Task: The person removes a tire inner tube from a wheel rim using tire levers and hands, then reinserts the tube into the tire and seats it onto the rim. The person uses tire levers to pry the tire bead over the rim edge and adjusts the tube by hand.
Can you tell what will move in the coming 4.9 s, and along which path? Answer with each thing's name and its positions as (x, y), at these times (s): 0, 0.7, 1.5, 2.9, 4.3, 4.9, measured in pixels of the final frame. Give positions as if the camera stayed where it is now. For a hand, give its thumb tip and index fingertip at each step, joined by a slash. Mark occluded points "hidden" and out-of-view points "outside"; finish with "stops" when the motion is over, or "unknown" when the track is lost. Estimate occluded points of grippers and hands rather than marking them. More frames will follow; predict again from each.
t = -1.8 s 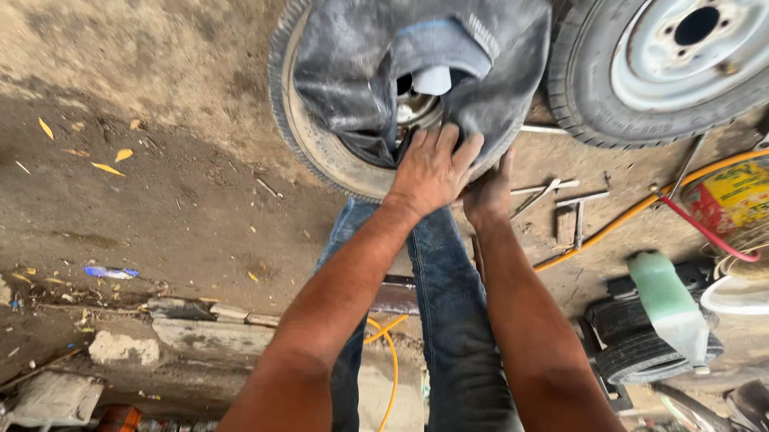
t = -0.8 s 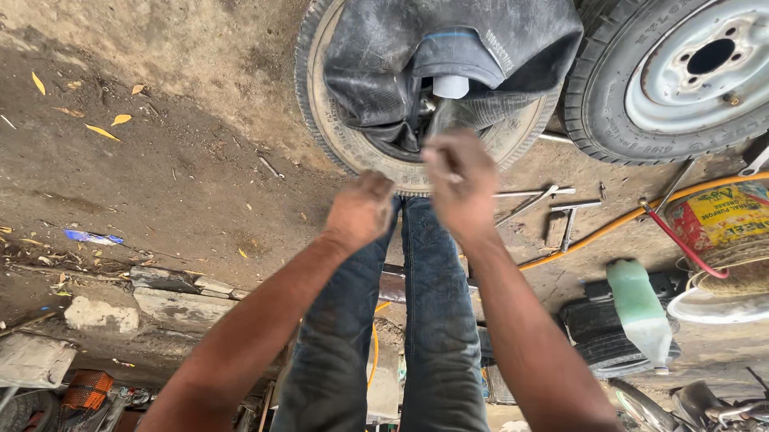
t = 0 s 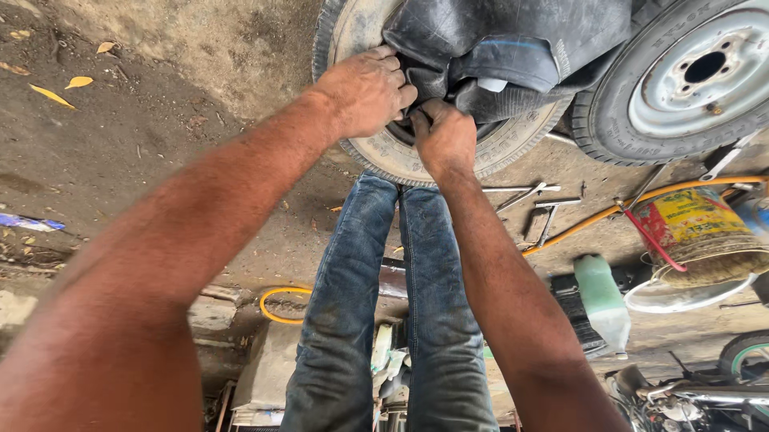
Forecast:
black rubber inner tube: (505, 48) (510, 41) (504, 68) (466, 35) (477, 45) (462, 44)
left hand: (398, 117)/(396, 95) (412, 121)/(403, 120) (395, 137)/(389, 139) (414, 64)/(396, 1) (432, 20)/outside (404, 140)/(395, 138)
right hand: (416, 118)/(422, 116) (410, 125)/(420, 122) (397, 189)/(410, 163) (441, 119)/(448, 100) (416, 95)/(454, 82) (414, 116)/(430, 82)

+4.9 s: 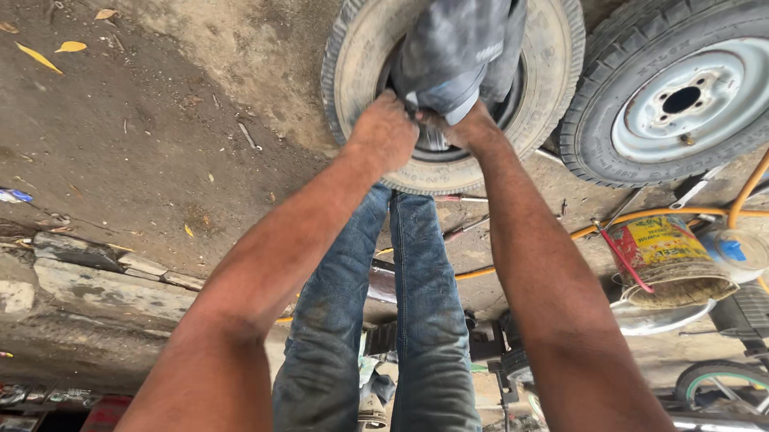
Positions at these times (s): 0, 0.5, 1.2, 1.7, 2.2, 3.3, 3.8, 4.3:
black rubber inner tube: (463, 54) (444, 53) (457, 51) (461, 60) (457, 62) (434, 76) (440, 77) (479, 63)
dusty tire on steel rim: (454, 70) (450, 65) (455, 60) (458, 68) (452, 69) (467, 64) stops
left hand: (398, 141)/(390, 139) (392, 146)/(401, 128) (409, 136)/(397, 131) (411, 120)/(404, 124) (405, 141)/(400, 144) (416, 163)/(419, 170) (377, 57)/(375, 51) (438, 64)/(431, 57)
right hand: (410, 119)/(428, 89) (415, 139)/(420, 116) (422, 140)/(436, 125) (437, 141)/(444, 130) (428, 174)/(431, 140) (483, 121)/(475, 98) (456, 149)/(448, 117) (439, 101)/(450, 90)

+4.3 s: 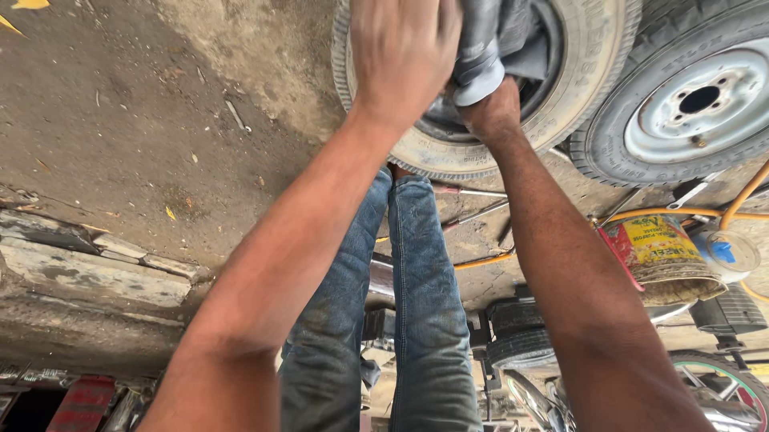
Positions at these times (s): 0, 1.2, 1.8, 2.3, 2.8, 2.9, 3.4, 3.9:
black rubber inner tube: (495, 48) (460, 69) (456, 56) (486, 49) (470, 53) (471, 62) (460, 66) (468, 54)
dusty tire on steel rim: (484, 46) (480, 64) (484, 52) (481, 57) (479, 61) (479, 67) (475, 70) (478, 59)
left hand: (453, 46)/(446, 38) (421, 140)/(419, 133) (372, 57)/(364, 18) (458, 22)/(438, 14) (405, 124)/(396, 116) (397, 150)/(391, 143) (418, 113)/(415, 102) (412, 115)/(404, 115)
right hand: (446, 87)/(459, 75) (446, 139)/(464, 118) (426, 154)/(443, 116) (431, 78)/(436, 79) (424, 105)/(445, 83) (415, 126)/(437, 88) (446, 107)/(457, 101) (421, 153)/(454, 134)

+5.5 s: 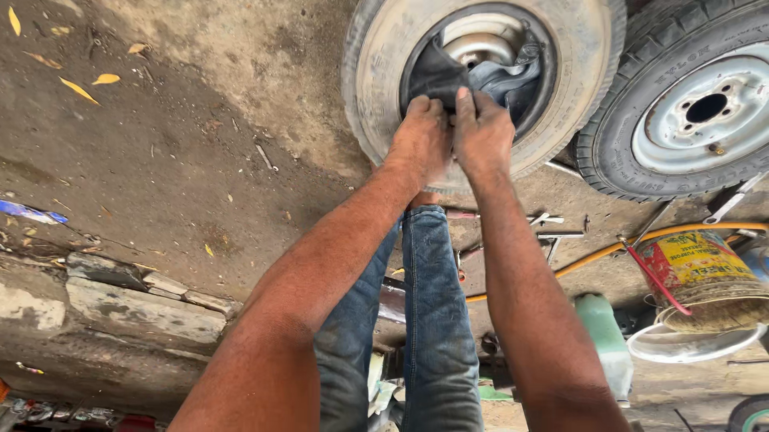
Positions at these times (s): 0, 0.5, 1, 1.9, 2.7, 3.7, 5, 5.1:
black rubber inner tube: (475, 79) (463, 91) (469, 98) (458, 112) (462, 112) (473, 116) (431, 97) (427, 91)
dusty tire on steel rim: (483, 60) (456, 77) (457, 80) (457, 87) (459, 84) (462, 80) (455, 80) (455, 80)
left hand: (445, 153)/(434, 139) (433, 170)/(428, 156) (424, 188)/(418, 161) (422, 184)/(417, 159) (410, 183)/(406, 158) (315, 45)/(346, 58) (429, 145)/(432, 125) (433, 141)/(438, 108)
right hand: (462, 97)/(462, 101) (414, 112)/(413, 118) (414, 110)/(411, 117) (454, 159)/(460, 139) (430, 211)/(448, 177) (407, 98)/(409, 78) (451, 121)/(453, 102) (459, 125)/(457, 105)

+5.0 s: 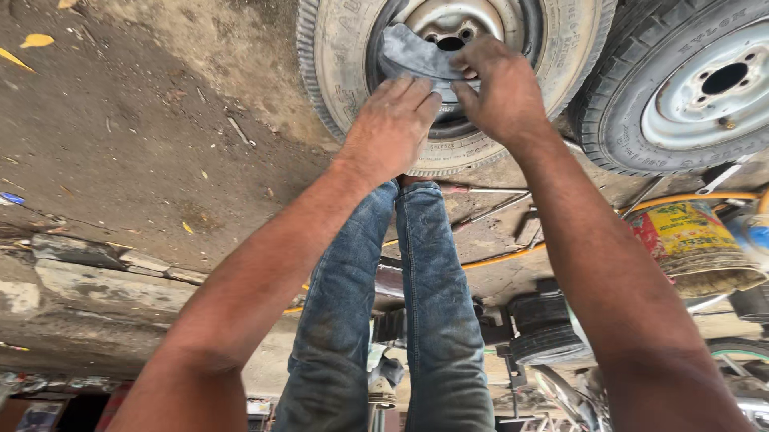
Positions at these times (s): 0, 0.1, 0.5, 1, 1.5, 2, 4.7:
black rubber inner tube: (427, 62) (422, 56) (426, 52) (431, 76) (433, 61) (428, 51) (420, 116)
dusty tire on steel rim: (454, 43) (454, 44) (456, 44) (471, 56) (470, 44) (473, 55) (453, 59)
left hand: (424, 119)/(427, 96) (428, 114)/(435, 77) (451, 102)/(432, 97) (446, 121)/(435, 123) (442, 104)/(440, 109) (453, 105)/(455, 95) (443, 1)/(439, 1)
right hand: (449, 91)/(451, 69) (457, 95)/(455, 72) (467, 87)/(487, 67) (461, 122)/(460, 86) (492, 108)/(492, 100) (475, 139)/(493, 131) (436, 137)/(437, 106)

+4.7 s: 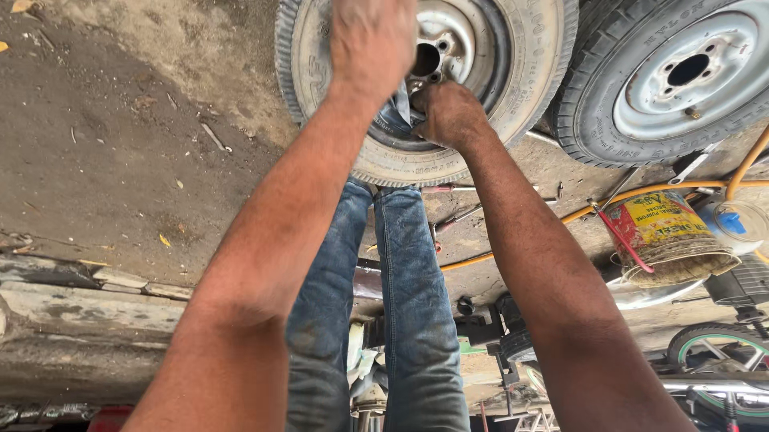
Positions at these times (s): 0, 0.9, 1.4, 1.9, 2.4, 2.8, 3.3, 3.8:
black rubber inner tube: (396, 116) (372, 65) (364, 66) (379, 119) (441, 129) (443, 122) (427, 123) (431, 125)
dusty tire on steel rim: (427, 58) (424, 69) (425, 67) (435, 68) (427, 79) (426, 77) (416, 73) (416, 71)
left hand: outside (408, 132)/(408, 118) (382, 130)/(388, 112) unknown
right hand: (414, 137)/(414, 106) (442, 137)/(438, 129) (401, 104)/(397, 91) (364, 82)/(370, 69) (373, 92)/(365, 90) (376, 74)/(355, 64) (369, 59)/(343, 49) (397, 138)/(390, 125)

